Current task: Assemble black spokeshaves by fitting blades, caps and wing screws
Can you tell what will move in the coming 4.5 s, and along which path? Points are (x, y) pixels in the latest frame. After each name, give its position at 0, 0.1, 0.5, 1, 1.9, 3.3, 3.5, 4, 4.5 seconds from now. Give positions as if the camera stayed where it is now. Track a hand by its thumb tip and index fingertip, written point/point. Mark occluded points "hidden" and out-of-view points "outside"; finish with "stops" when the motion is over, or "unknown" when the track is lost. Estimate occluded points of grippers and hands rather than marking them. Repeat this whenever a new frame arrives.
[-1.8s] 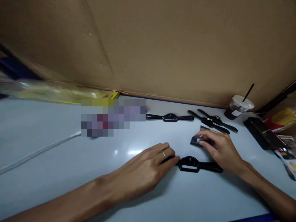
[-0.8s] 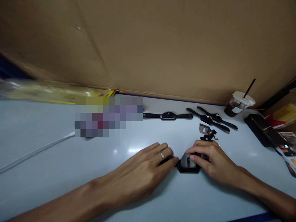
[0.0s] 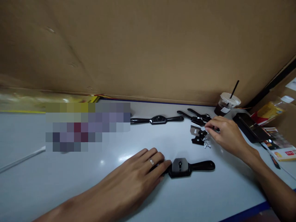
black blade cap: (197, 141) (197, 141) (194, 143) (178, 164) (180, 168) stops
silver wing screw: (207, 145) (207, 145) hidden hidden (205, 146) (179, 161) (180, 162) (179, 162) (177, 164)
left hand: (163, 172)/(171, 166) (162, 172)/(171, 166) (161, 171)/(171, 166) (161, 172)/(172, 168) (156, 169)/(170, 167) stops
right hand: (208, 127)/(205, 130) (205, 132)/(203, 132) (197, 141)/(196, 142) (181, 161)/(178, 170) (208, 145)/(205, 150) (177, 161)/(181, 163) (177, 161)/(181, 163) (180, 154)/(186, 166) (182, 163)/(175, 171)

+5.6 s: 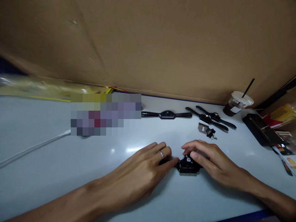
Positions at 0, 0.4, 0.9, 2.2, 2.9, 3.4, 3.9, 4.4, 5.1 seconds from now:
left hand: (161, 163)/(178, 164) (161, 164)/(178, 164) (160, 164)/(178, 163) (169, 167)/(176, 160) (171, 164)/(179, 157) (173, 164)/(177, 158) stops
right hand: (190, 153)/(181, 152) (191, 150)/(183, 149) (194, 151)/(184, 149) (200, 170)/(192, 152) (198, 167)/(187, 161) (197, 169)/(186, 158) (200, 164)/(197, 167) (202, 165)/(196, 166) (198, 166)/(189, 156)

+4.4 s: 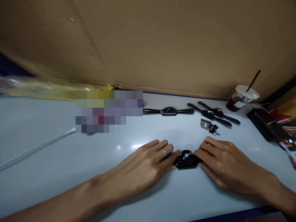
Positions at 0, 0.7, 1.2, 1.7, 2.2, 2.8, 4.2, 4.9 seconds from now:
grey slotted steel blade: (205, 124) (205, 124) (205, 124) (205, 124) (205, 124) (205, 124) (200, 126) (169, 130)
black blade cap: (213, 128) (213, 128) (213, 128) (213, 128) (213, 128) (213, 128) hidden (159, 137)
silver wing screw: (216, 133) (216, 133) (216, 133) (216, 133) (216, 133) (216, 133) hidden (166, 144)
left hand: (175, 161)/(178, 155) (175, 161)/(179, 155) (175, 161)/(178, 157) (174, 160)/(179, 155) (175, 159)/(180, 154) (172, 159)/(180, 154) (172, 158)/(180, 157) (167, 136)/(172, 121)
right hand: (205, 160)/(198, 161) (201, 162)/(191, 152) (196, 161)/(189, 163) (195, 165)/(186, 169) (191, 157)/(181, 154) (187, 158)/(181, 155) (205, 133)/(201, 129) (200, 170)/(189, 170)

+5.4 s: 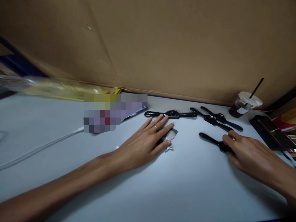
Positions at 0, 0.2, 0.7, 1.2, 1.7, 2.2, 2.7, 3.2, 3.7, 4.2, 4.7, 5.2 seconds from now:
black spokeshave body: (225, 147) (220, 136) (215, 133) stops
black blade cap: (201, 150) (205, 144) (216, 131) stops
silver wing screw: (203, 147) (207, 141) (217, 129) stops
black spokeshave body: (172, 115) (171, 119) (175, 131) (170, 134) (171, 135) (166, 136) (166, 146) (165, 145) (180, 160) (189, 164) (190, 165) (192, 167)
grey slotted steel blade: (172, 134) (172, 134) (176, 146) (195, 143) (198, 142) (204, 142) (207, 137) (207, 138) (206, 138) (207, 143) (210, 149) (192, 160)
black blade cap: (160, 141) (160, 142) (164, 157) (186, 147) (190, 143) (195, 144) (197, 136) stops
silver wing screw: (169, 149) (169, 149) (175, 176) (194, 146) stops
left hand: (171, 141)/(174, 124) (171, 145)/(175, 127) (168, 142)/(182, 125) (160, 139)/(176, 122) (158, 137)/(175, 130) (152, 137)/(162, 135) (152, 143)/(164, 141) (149, 142)/(161, 141) (166, 155)/(175, 158) (170, 163)/(181, 161) (170, 158)/(180, 161) (172, 161)/(181, 163)
right hand: (235, 150)/(227, 148) (226, 139)/(222, 138) (182, 188)/(171, 165) (197, 162)/(187, 157) (192, 179)/(178, 169) (199, 172)/(184, 165) (204, 164)/(191, 159) (220, 164)/(211, 169) (211, 142)/(205, 141) (210, 148)/(205, 141) (210, 151)/(210, 144) (196, 155)/(194, 157)

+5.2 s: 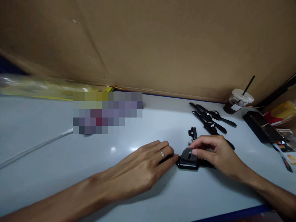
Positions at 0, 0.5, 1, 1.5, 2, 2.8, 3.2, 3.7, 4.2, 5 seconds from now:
black blade cap: (193, 133) (193, 133) (193, 133) (193, 131) (203, 138) (187, 163) stops
silver wing screw: (191, 142) (191, 142) (191, 142) (191, 142) (191, 142) (191, 144) (191, 142) (192, 156) (189, 155) (191, 159)
left hand: (169, 158)/(178, 159) (166, 158)/(177, 160) (165, 160)/(179, 161) (171, 164)/(178, 161) (171, 165)/(178, 161) (173, 165)/(179, 160) (173, 165)/(179, 160) (167, 159)/(176, 162) (168, 159)/(177, 162) (166, 162)/(176, 166)
right hand: (193, 151)/(190, 153) (191, 153)/(186, 157) (190, 154)/(185, 160) (203, 137)/(186, 132) (204, 141)/(199, 139) (193, 149)/(186, 151) (191, 145)/(187, 141) (192, 149)/(193, 158) (188, 152)/(188, 159) (188, 155)/(188, 161)

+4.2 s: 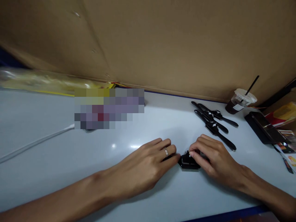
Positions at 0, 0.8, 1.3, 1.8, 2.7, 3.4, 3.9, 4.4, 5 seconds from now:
silver wing screw: (190, 154) (192, 158) (192, 156) (191, 157) stops
left hand: (170, 157)/(178, 161) (168, 160)/(178, 165) (169, 164)/(176, 169) (170, 162)/(177, 167) (169, 163)/(177, 168) (169, 163)/(178, 167) (167, 162)/(179, 165) stops
right hand: (190, 151)/(189, 158) (190, 154)/(190, 160) (192, 150)/(192, 158) (191, 151)/(190, 160) (193, 158)/(199, 173) (190, 161)/(193, 174) (196, 151)/(194, 159) (193, 152)/(195, 164) (202, 145)/(217, 168)

